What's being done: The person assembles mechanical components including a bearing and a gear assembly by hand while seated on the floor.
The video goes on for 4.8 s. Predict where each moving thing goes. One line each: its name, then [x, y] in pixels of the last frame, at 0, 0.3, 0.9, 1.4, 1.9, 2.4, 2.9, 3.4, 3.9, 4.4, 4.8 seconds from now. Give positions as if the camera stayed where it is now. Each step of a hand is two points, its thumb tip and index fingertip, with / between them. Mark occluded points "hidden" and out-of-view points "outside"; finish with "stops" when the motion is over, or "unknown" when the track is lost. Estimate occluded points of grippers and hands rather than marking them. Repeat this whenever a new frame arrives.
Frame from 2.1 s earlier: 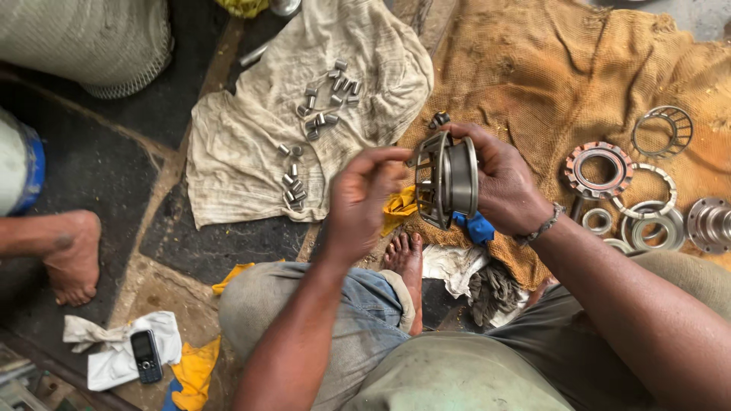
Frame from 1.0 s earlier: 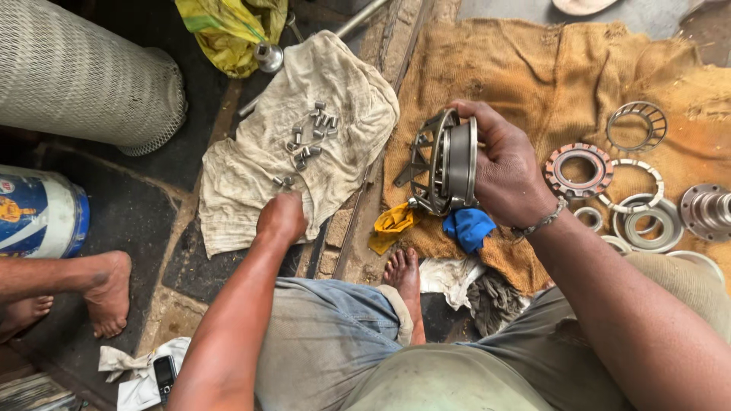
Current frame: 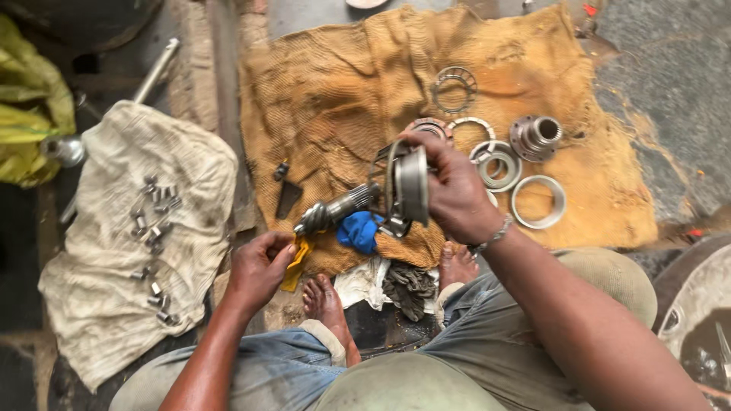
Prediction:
tapered bearing cage with inner race: [402, 186] [393, 196] [392, 178] [328, 177] [318, 177] [337, 175] [325, 207] [317, 210] [306, 209] [302, 196] [297, 203]
small steel roller: [296, 241] [304, 232] [181, 232] [211, 231] [240, 230] [267, 229] [311, 231] hidden hidden hidden hidden
left hand: [292, 249]/[289, 240] [301, 235]/[300, 224] [197, 250]/[194, 245] [214, 281]/[216, 277] [204, 259]/[205, 251] [264, 235]/[264, 221] [311, 247]/[310, 228] [314, 258]/[319, 242] [299, 258]/[297, 236] [206, 277]/[206, 268] [216, 269]/[220, 264]
right hand: [401, 181]/[397, 140] [399, 181]/[389, 151] [381, 183]/[372, 145] [319, 177]/[304, 133] [319, 162]/[307, 134] [327, 172]/[316, 136] [316, 214]/[305, 167] [308, 207]/[293, 170] [300, 201]/[286, 165] [303, 174]/[276, 155] [304, 176]/[275, 152]

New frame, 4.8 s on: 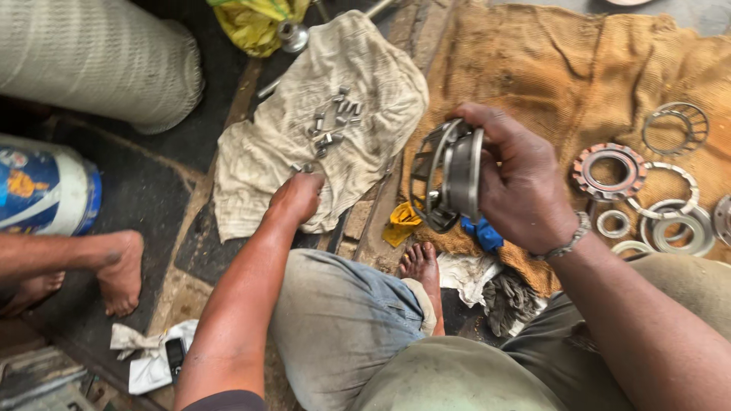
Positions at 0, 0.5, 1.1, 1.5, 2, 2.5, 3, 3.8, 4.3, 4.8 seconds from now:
tapered bearing cage with inner race: [449, 174] [445, 170] [460, 172] [460, 176] [454, 184] [456, 184] [484, 170] [470, 176] [469, 211] [469, 236]
small steel roller: [307, 169] [325, 163] [423, 185] [429, 194] [431, 183] hidden hidden hidden hidden hidden
small steel roller: hidden hidden hidden hidden hidden hidden [301, 189] [281, 187] [446, 214] hidden
left hand: [313, 193]/[317, 190] [335, 167]/[328, 156] [420, 193]/[419, 170] [427, 204]/[431, 184] [430, 215]/[446, 209] [434, 234]/[449, 214] [299, 202]/[295, 194] [283, 189]/[275, 184] [428, 230]/[438, 210] [437, 264]/[461, 261]
right hand: [469, 152]/[457, 115] [468, 149]/[446, 115] [471, 155]/[467, 120] [462, 164]/[464, 124] [470, 163]/[463, 129] [481, 161]/[470, 126] [495, 153]/[491, 118] [488, 149]/[477, 117] [501, 182]/[479, 147] [514, 207]/[479, 170]

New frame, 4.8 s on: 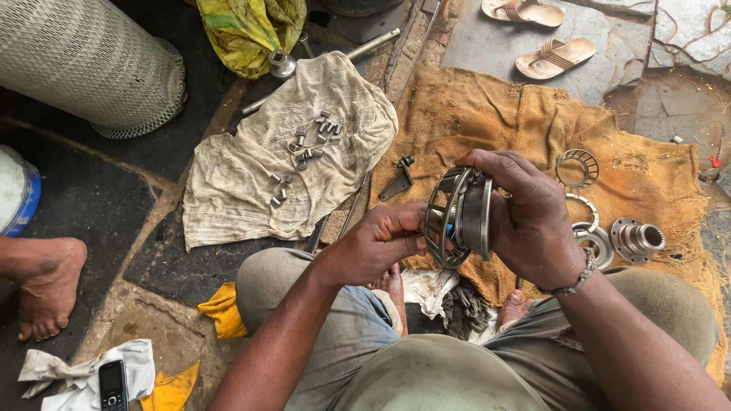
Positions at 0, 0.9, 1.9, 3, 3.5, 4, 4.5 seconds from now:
tapered bearing cage with inner race: [459, 216] [488, 181] [473, 190] [479, 202] [477, 199] [482, 198] [482, 195]
small steel roller: hidden [282, 172] [431, 190] [442, 177] hidden hidden hidden
left hand: [430, 244]/[451, 240] [285, 181]/[281, 182] [428, 199]/[428, 181] [437, 218]/[446, 205] [429, 223]/[444, 206] [304, 171]/[305, 161] [275, 200]/[283, 193]
right hand: [494, 192]/[469, 160] [523, 154]/[496, 127] [507, 165]/[480, 135] [510, 178]/[486, 147] [516, 182]/[486, 145] [514, 174]/[494, 144] [514, 175]/[494, 144]

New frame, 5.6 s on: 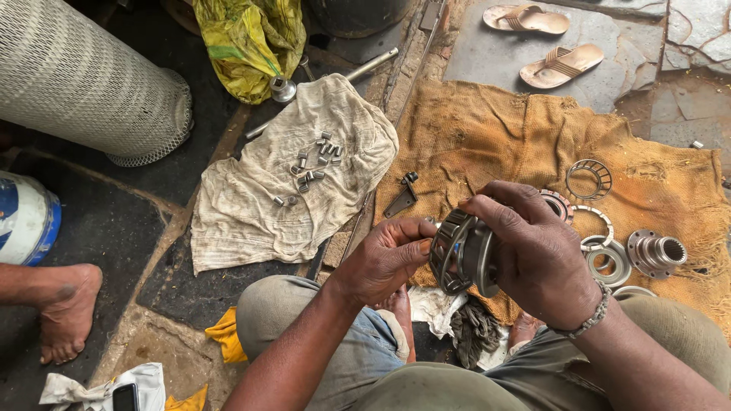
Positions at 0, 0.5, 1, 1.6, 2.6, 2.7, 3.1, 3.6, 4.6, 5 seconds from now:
tapered bearing cage with inner race: [464, 253] [462, 255] [452, 264] [435, 274] [435, 259] [438, 254] [438, 253] [442, 260] [428, 253] [438, 246]
small steel roller: hidden hidden hidden hidden hidden hidden [307, 197] [417, 203] [415, 235] hidden
left hand: [428, 245]/[446, 239] [419, 248]/[444, 253] [403, 249]/[428, 253] [398, 250]/[429, 241] [290, 208]/[298, 202] [290, 208]/[298, 202] [302, 210]/[304, 201] [412, 221]/[419, 195] [401, 240]/[423, 239] [399, 244]/[427, 218]
right hand: [503, 237]/[469, 204] [505, 241]/[466, 205] [494, 250]/[450, 212] [470, 272]/[424, 233] [475, 248]/[428, 210] [487, 240]/[433, 205] [481, 238]/[433, 204] [491, 240]/[439, 207] [476, 240]/[420, 205] [475, 235]/[432, 201]

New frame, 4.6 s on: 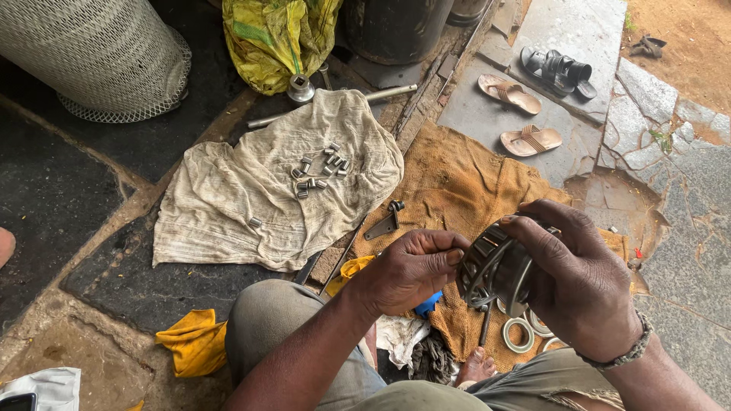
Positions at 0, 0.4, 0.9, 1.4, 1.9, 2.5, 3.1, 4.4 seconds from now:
tapered bearing cage with inner race: [495, 266] [501, 263] [505, 265] [507, 262] [510, 266] [515, 260] [516, 260] [512, 275]
off-white cloth: [280, 185] [280, 185] [280, 185] [280, 185] [280, 185] [280, 185] [289, 184] [324, 177]
left hand: [453, 253]/[471, 257] [459, 256]/[483, 238] [455, 248]/[479, 243] [456, 250]/[482, 242] [451, 236]/[473, 230] [262, 215]/[262, 208] [246, 209]/[247, 206] [215, 210]/[217, 210]
right hand: [534, 262]/[510, 221] [527, 259]/[515, 220] [530, 269]/[515, 226] [538, 277]/[514, 229] [538, 280]/[506, 234] [547, 270]/[518, 224] [549, 272]/[521, 222] [541, 281]/[518, 240]

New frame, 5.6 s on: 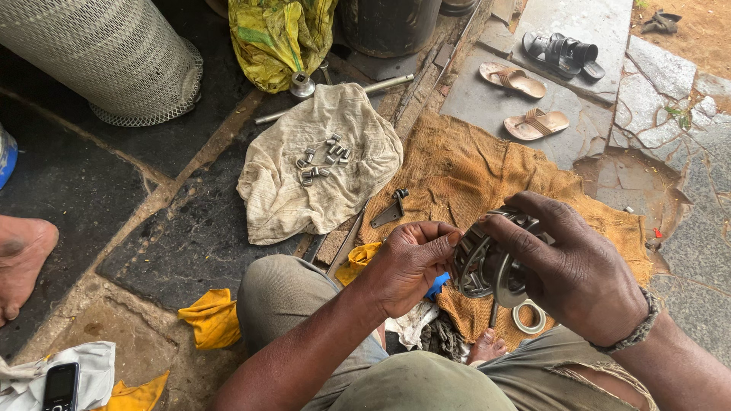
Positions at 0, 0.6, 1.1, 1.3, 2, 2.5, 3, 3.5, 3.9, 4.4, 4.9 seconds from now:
tapered bearing cage with inner race: [489, 257] [489, 257] [489, 257] [485, 259] [439, 266] [425, 275] [429, 277] [430, 278] [430, 273] [437, 306] [435, 324]
left hand: [450, 235]/[462, 238] [445, 244]/[460, 240] [445, 259]/[462, 243] [446, 255]/[463, 240] [434, 276]/[430, 246] [413, 273]/[419, 261] [412, 274]/[417, 263] [418, 281]/[419, 262] [421, 288]/[414, 258] [423, 312]/[434, 280] [424, 303]/[442, 300]
right hand: [510, 271]/[485, 222] [502, 268]/[481, 221] [502, 274]/[480, 222] [505, 271]/[481, 217] [455, 256]/[429, 223] [429, 263]/[417, 233] [444, 289]/[433, 275] [434, 301]/[432, 271] [450, 276]/[429, 266] [457, 291]/[425, 303] [435, 286]/[421, 304]

